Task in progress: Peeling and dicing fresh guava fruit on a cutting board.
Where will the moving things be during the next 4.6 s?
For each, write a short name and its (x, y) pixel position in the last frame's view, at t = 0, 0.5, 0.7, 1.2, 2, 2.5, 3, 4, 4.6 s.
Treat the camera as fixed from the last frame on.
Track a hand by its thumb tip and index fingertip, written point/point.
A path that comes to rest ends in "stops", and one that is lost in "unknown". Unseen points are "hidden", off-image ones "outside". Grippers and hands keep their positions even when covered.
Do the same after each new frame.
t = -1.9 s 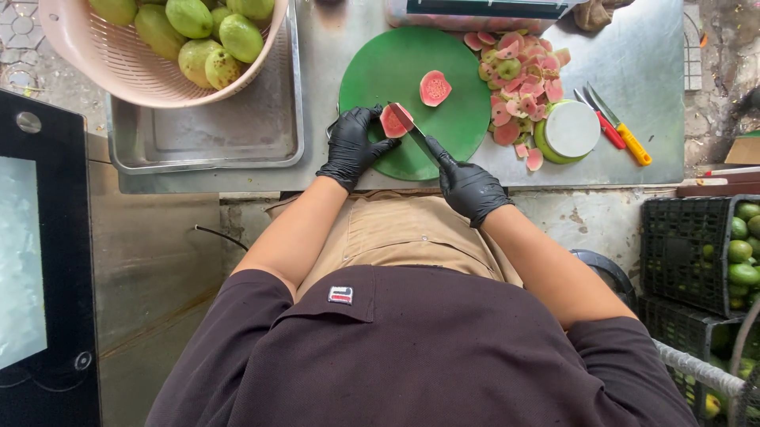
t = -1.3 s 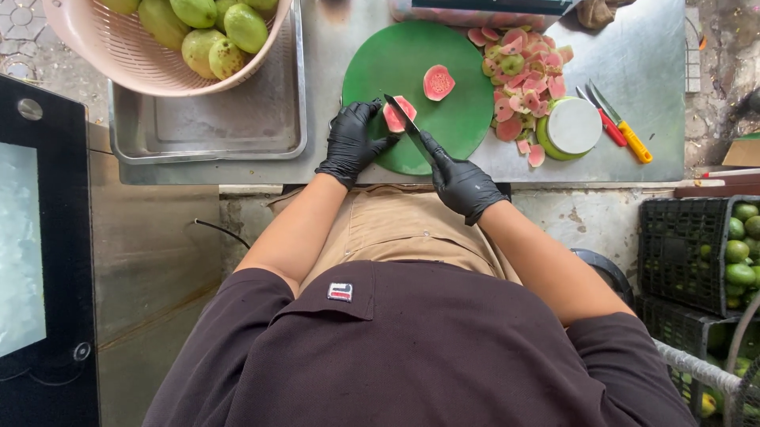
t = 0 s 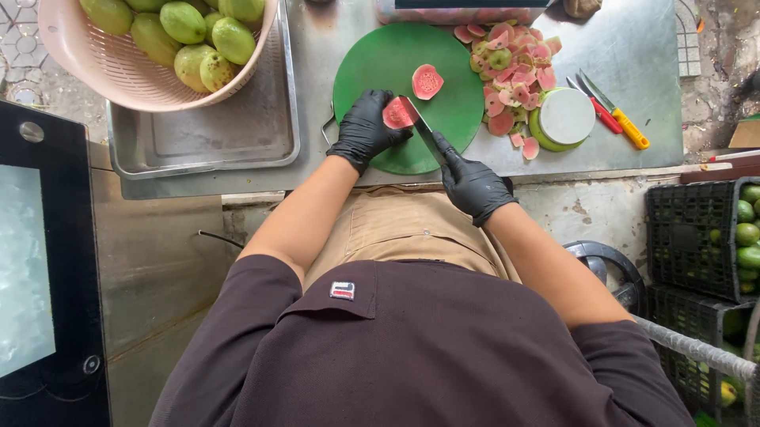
large kitchen knife: (427, 134) (416, 127) (415, 126) (410, 130) (427, 141) (463, 99) outside (603, 76) (561, 108)
peeled pink guava half: (399, 113) (399, 116) (399, 116) (400, 112) (400, 112) (444, 48) hidden hidden hidden
left hand: (407, 134)/(389, 98) (399, 136)/(387, 112) (396, 138)/(384, 110) (397, 132)/(381, 116) (399, 131)/(400, 86) (443, 72)/(450, 7) (471, 47)/(482, 35) outside (479, 23)/(462, 27)
right hand: (445, 170)/(439, 129) (436, 161)/(424, 121) (435, 158)/(423, 117) (432, 166)/(417, 125) (442, 158)/(437, 130) (477, 116)/(471, 81) (574, 45)/(575, 1) (589, 138)/(607, 101) (553, 168)/(566, 135)

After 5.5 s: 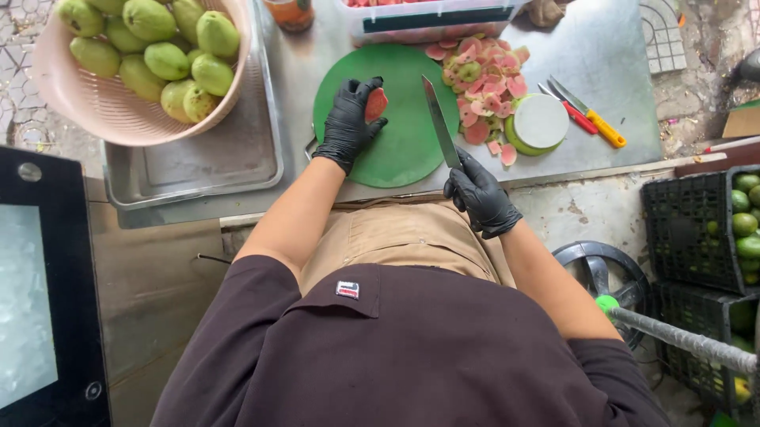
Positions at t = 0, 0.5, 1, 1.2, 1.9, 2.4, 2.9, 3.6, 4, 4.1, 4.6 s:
large kitchen knife: (443, 130) (411, 121) (403, 125) (399, 124) (391, 113) (394, 132) (416, 101) (413, 121) (403, 123) (401, 123) (397, 126)
peeled pink guava half: (375, 104) (380, 109) (390, 120) (389, 120) (387, 117) (386, 115) (388, 122) (392, 114) stops
left hand: (385, 123)/(380, 82) (382, 125)/(367, 94) (375, 134)/(367, 113) (375, 135)/(367, 115) (374, 131)/(363, 117) (373, 130)/(362, 123) (380, 133)/(394, 105) (387, 132)/(381, 97) (385, 132)/(375, 111) (385, 131)/(376, 113) (380, 133)/(368, 114)
right hand: (455, 170)/(450, 144) (433, 155)/(426, 119) (432, 158)/(417, 126) (432, 159)/(412, 124) (422, 152)/(405, 116) (422, 161)/(402, 126) (437, 146)/(433, 107) (430, 159)/(423, 120) (431, 162)/(416, 123) (428, 163)/(411, 125) (424, 164)/(410, 123)

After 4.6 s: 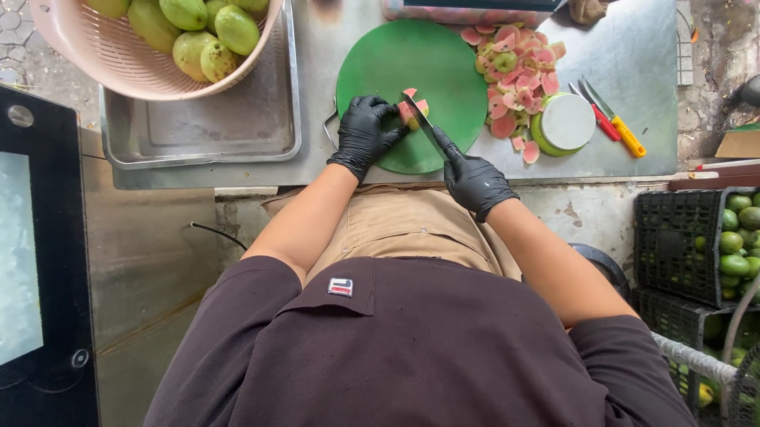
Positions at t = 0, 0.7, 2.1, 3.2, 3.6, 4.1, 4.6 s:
large kitchen knife: (425, 126) (427, 134) (426, 138) (496, 74) (489, 88) (492, 99) (472, 78)
spotted yellow-green guava: (218, 62) (218, 62) (218, 62) (218, 62) (218, 62) (217, 48) (189, 8)
left hand: (404, 130)/(394, 109) (396, 127)/(388, 113) (428, 96)/(429, 81) outside (92, 9)/outside (245, 67)/(216, 45) (164, 9)/outside
right hand: (447, 167)/(439, 124) (460, 178)/(435, 147) (435, 145)/(432, 121) (516, 124)/(518, 85) (506, 136)/(510, 96) (506, 146)/(512, 108) (491, 133)/(470, 115)

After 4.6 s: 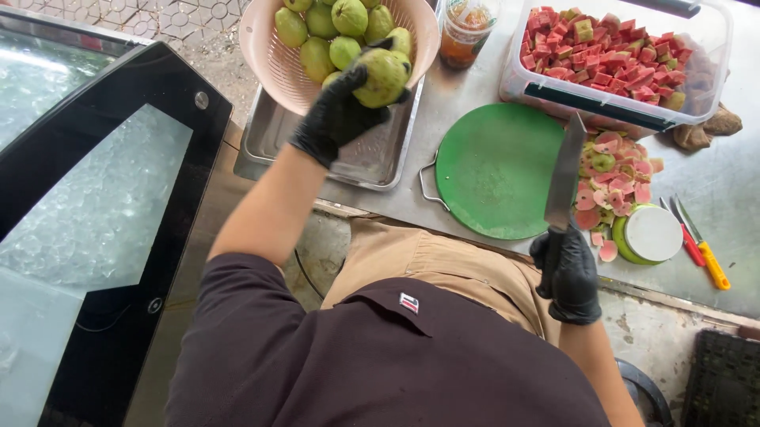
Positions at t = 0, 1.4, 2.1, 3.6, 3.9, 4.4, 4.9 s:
large kitchen knife: (564, 178) (518, 206) (538, 188) (494, 194) (497, 166) (624, 162) (613, 158)
spotted yellow-green guava: (380, 77) (493, 176) (492, 173) (504, 172) (511, 178) (526, 187) (530, 188)
round guava end slice: hidden hidden (551, 172) (585, 171) stops
left hand: (357, 70)/(387, 46) (490, 197)/(484, 165) (487, 193)/(493, 151) (483, 152)/(499, 157) (494, 165)/(508, 167) (502, 166)/(530, 172) (518, 197)/(533, 160)
right hand: (569, 229)/(552, 207) (521, 252)/(529, 214) (533, 238)/(537, 206) (510, 248)/(531, 209) (511, 220)/(533, 181) (624, 184)/(607, 166) (602, 200)/(626, 174)

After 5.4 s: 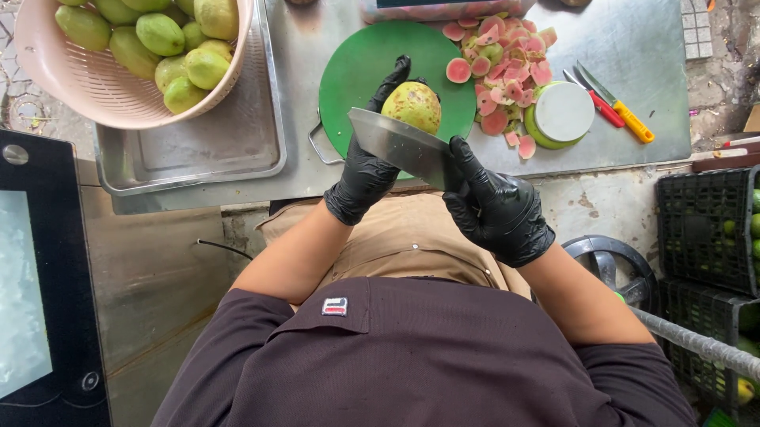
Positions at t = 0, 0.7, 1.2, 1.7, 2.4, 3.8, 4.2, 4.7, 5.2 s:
large kitchen knife: (406, 149) (386, 136) (283, 164) (280, 177) outside (432, 145) (432, 141) (518, 122) (559, 35)
spotted yellow-green guava: (412, 110) (417, 121) (285, 178) (279, 208) (408, 89) (460, 124) (464, 128) (463, 138) (445, 112)
left hand: (419, 131)/(401, 70) (415, 151)/(406, 78) (312, 201)/(263, 145) (301, 227)/(244, 174) (403, 120)/(414, 44) (456, 159)/(461, 88) (451, 170)/(462, 94) (452, 168)/(475, 102) (447, 131)/(447, 82)
right hand: (449, 196)/(457, 140) (447, 185)/(449, 118) (354, 197)/(317, 145) (351, 218)/(292, 161) (548, 69)/(556, 26) (485, 186)/(487, 137) (489, 186)/(493, 130) (521, 138)/(514, 98) (537, 93)/(548, 59)

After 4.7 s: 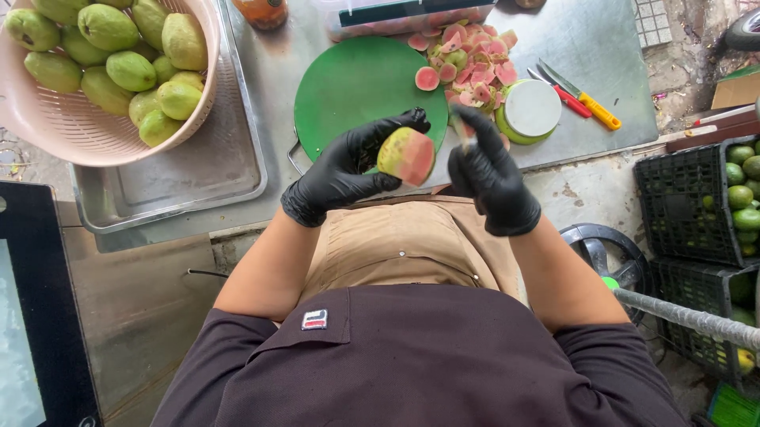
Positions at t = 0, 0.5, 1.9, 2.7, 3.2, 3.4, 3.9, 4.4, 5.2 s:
large kitchen knife: (462, 133) (499, 42) (374, 166) (452, 160) (506, 43) (493, 51) (386, 163) (361, 159) (368, 150)
spotted yellow-green guava: (406, 157) (392, 129) (402, 144) (406, 155) (385, 125) (387, 127) (390, 129) (397, 139) (397, 167)
left hand: (399, 187)/(414, 119) (395, 149)/(391, 100) (409, 189)/(407, 115) (397, 183)/(416, 115) (383, 129)/(393, 93) (398, 149)/(392, 84) (408, 158)/(393, 94) (406, 172)/(401, 109) (408, 195)/(417, 138)
right hand: (466, 149)/(456, 110) (488, 98)/(492, 65) (438, 202)/(428, 150) (461, 181)/(443, 142) (495, 91)/(493, 60) (488, 114)/(504, 75) (438, 199)/(435, 146) (423, 198)/(417, 140) (437, 194)/(429, 141)

